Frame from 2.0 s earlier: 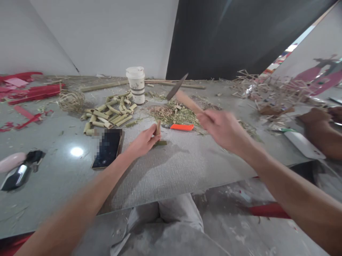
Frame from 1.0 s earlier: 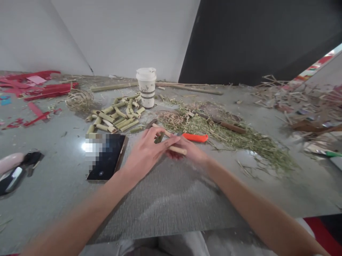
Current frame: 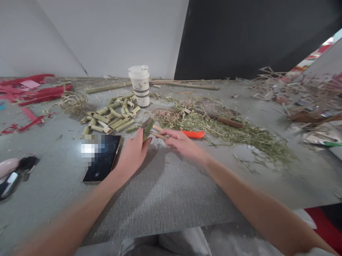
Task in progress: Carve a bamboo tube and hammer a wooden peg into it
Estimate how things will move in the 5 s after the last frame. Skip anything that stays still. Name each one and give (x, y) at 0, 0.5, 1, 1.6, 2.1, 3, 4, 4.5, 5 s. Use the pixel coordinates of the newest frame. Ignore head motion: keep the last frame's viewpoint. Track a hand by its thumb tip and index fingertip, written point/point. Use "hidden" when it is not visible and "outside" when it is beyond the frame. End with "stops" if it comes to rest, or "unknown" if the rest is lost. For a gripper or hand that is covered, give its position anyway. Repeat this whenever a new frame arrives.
short green bamboo tube: (147, 131) (148, 130) (148, 130) (153, 132) (159, 136) (160, 135) (157, 134) stops
thin wooden peg: (161, 136) (162, 135) (160, 134) (162, 138) hidden hidden (166, 139) (166, 140) hidden
left hand: (149, 139)/(146, 137) (151, 133)/(148, 141) (151, 135)/(147, 140) (154, 140)/(152, 138) (157, 143)/(156, 143) (158, 142)/(157, 141) (160, 138)/(156, 145) (162, 138)/(155, 152) (157, 140)/(151, 150)
right hand: (164, 142)/(155, 138) (161, 136)/(158, 141) (160, 136)/(159, 143) (163, 140)/(159, 144) (159, 139)/(163, 148) (159, 136)/(170, 146) (163, 141)/(164, 147) (163, 141)/(164, 148) (160, 141)/(159, 147)

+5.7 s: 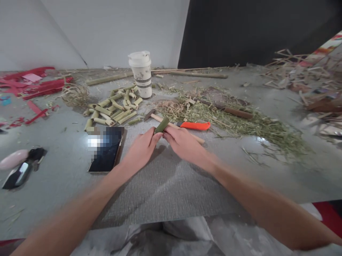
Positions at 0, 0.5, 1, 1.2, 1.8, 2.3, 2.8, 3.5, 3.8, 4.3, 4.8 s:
short green bamboo tube: (160, 128) (160, 128) (159, 129) (158, 128) (158, 129) (158, 128) (157, 129) (153, 127) (151, 129) (152, 130) (152, 125)
left hand: (162, 133)/(154, 142) (162, 130)/(155, 143) (164, 133)/(158, 141) (163, 132)/(158, 139) (164, 132)/(159, 141) (163, 133)/(157, 141) (161, 135)/(160, 139) (155, 127)/(156, 139) (150, 131)/(155, 143) (151, 131)/(155, 144) (157, 126)/(154, 139)
right hand: (163, 133)/(162, 139) (164, 133)/(162, 139) (164, 135)/(163, 140) (165, 133)/(163, 137) (165, 133)/(164, 139) (165, 133)/(163, 139) (164, 136)/(162, 139) (182, 123)/(177, 132) (181, 135)/(178, 145) (182, 141)/(177, 149) (178, 135)/(176, 143)

